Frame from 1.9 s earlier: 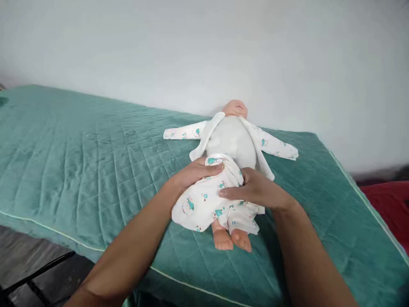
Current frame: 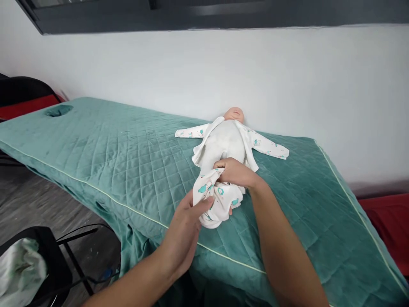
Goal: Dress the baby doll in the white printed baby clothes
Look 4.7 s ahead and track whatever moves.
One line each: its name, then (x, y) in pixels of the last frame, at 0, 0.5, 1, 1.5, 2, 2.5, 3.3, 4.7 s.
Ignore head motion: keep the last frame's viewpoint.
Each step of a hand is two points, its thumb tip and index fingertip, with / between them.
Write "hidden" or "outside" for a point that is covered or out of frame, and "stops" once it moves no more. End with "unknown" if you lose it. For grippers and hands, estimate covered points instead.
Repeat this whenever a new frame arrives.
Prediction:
white printed baby pants: (216, 199) (208, 200) (206, 200) (208, 191) (209, 186) (211, 181) (215, 180) (216, 182)
left hand: (216, 193)/(219, 184) (199, 208)/(201, 201) (205, 209)/(200, 199) (202, 197)/(202, 180) (192, 177)/(192, 174) (192, 165)/(195, 163) (197, 162)/(200, 158) (195, 170)/(198, 164)
right hand: (216, 180)/(217, 179) (215, 186)/(220, 185) (210, 189)/(221, 189) (209, 188)/(216, 189) (211, 185)/(206, 181) (213, 173)/(206, 168) (212, 166)/(209, 165) (218, 159)/(222, 167)

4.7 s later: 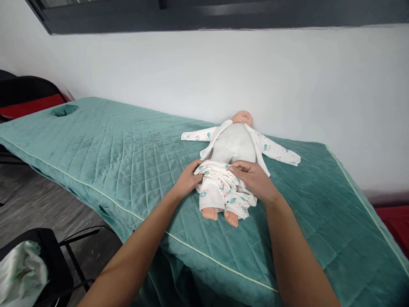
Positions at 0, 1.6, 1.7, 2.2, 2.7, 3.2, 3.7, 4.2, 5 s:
white printed baby pants: (224, 188) (226, 196) (226, 196) (226, 196) (226, 196) (226, 196) (224, 201) (222, 205) (223, 200)
left hand: (203, 176)/(206, 170) (198, 141)/(196, 141) (197, 142)/(196, 141) (196, 144)/(194, 143) (211, 142)/(210, 146) (218, 150)/(210, 159) (216, 176)/(219, 174) (211, 184)/(211, 182) (222, 177)/(217, 178)
right hand: (229, 166)/(232, 174) (292, 164)/(299, 165) (292, 168)/(296, 167) (292, 174)/(297, 172) (263, 164)/(263, 168) (257, 167)/(261, 179) (229, 172)/(232, 178) (222, 186)/(229, 189) (232, 169)/(236, 177)

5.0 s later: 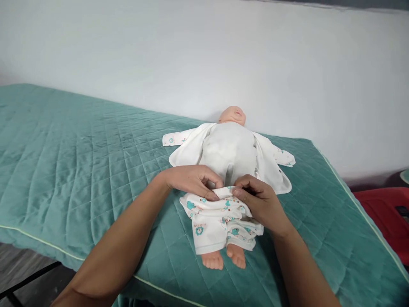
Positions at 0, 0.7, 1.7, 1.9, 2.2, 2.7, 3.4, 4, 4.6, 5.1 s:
white printed baby pants: (220, 218) (220, 206) (222, 207) (221, 202) (222, 197) (227, 199) (228, 201) (228, 200) (230, 196) (228, 196)
left hand: (222, 201)/(215, 201) (213, 165)/(204, 169) (232, 174)/(224, 174) (222, 155)/(214, 162) (210, 146)/(202, 153) (210, 154)/(206, 159) (203, 167)/(202, 161) (207, 171)/(207, 165) (205, 172)/(213, 157) (209, 167)/(210, 160)
right hand: (233, 188)/(237, 195) (247, 181)/(250, 192) (243, 177)/(244, 174) (241, 177)/(243, 174) (248, 173)/(251, 170) (258, 167)/(261, 168) (253, 180)/(254, 174) (245, 180)/(244, 169) (248, 177)/(248, 161) (245, 177)/(243, 160)

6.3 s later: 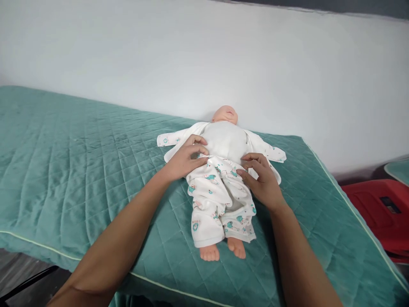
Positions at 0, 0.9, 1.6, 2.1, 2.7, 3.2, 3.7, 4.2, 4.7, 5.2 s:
baby doll: (224, 150) (223, 145) (222, 148) (222, 148) (223, 145) stops
white printed baby pants: (221, 198) (223, 191) (220, 193) (219, 193) (221, 191) (219, 190) (219, 191) (218, 188) (217, 186) (221, 189)
left hand: (210, 158)/(208, 157) (204, 140)/(201, 146) (199, 143)/(192, 145) (199, 152)/(198, 151) (203, 157)/(208, 154) (204, 159)/(212, 154) (202, 159)/(210, 154) (210, 153)/(211, 152) (209, 144)/(204, 149) (209, 151)/(209, 152)
right hand: (239, 170)/(243, 171) (248, 143)/(253, 152) (245, 161)/(246, 159) (244, 163)/(245, 160) (241, 159)/(243, 157) (241, 159)/(243, 156) (240, 165)/(241, 159) (239, 160)/(236, 156) (238, 157)/(235, 150) (237, 155)/(237, 152)

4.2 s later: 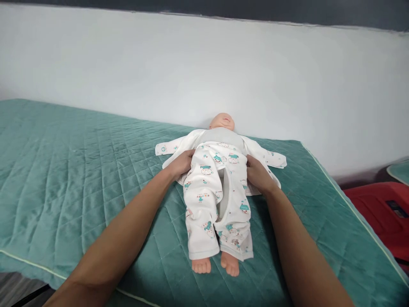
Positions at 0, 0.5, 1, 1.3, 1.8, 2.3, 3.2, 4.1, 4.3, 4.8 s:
white printed baby pants: (217, 197) (216, 195) (220, 198) (221, 199) (221, 200) (220, 202) (220, 201) (222, 198) (221, 198) (224, 190)
left hand: (209, 162)/(209, 160) (207, 152)/(202, 157) (207, 159)/(207, 160) (195, 154)/(195, 152) (201, 148)/(201, 146) (210, 154)/(208, 151) (211, 143)/(205, 145) (211, 140)/(209, 143) (212, 138)/(209, 141) (210, 131)/(207, 133)
right hand: (238, 167)/(235, 163) (236, 165)/(234, 157) (235, 162)/(235, 159) (236, 160)/(238, 160) (247, 154)/(251, 153) (237, 155)/(238, 154) (233, 150)/(238, 155) (232, 144)/(240, 150) (232, 141)/(240, 149) (230, 132)/(237, 141)

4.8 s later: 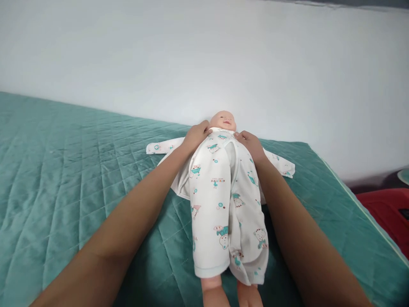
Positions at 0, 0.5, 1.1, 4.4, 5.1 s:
white printed baby pants: (226, 199) (224, 198) (222, 198) hidden (218, 206)
left hand: (210, 131)/(207, 133) (207, 143)/(214, 134) (199, 159)/(201, 144) unknown
right hand: (233, 132)/(241, 143) (244, 143)/(244, 145) (250, 168)/(247, 169) unknown

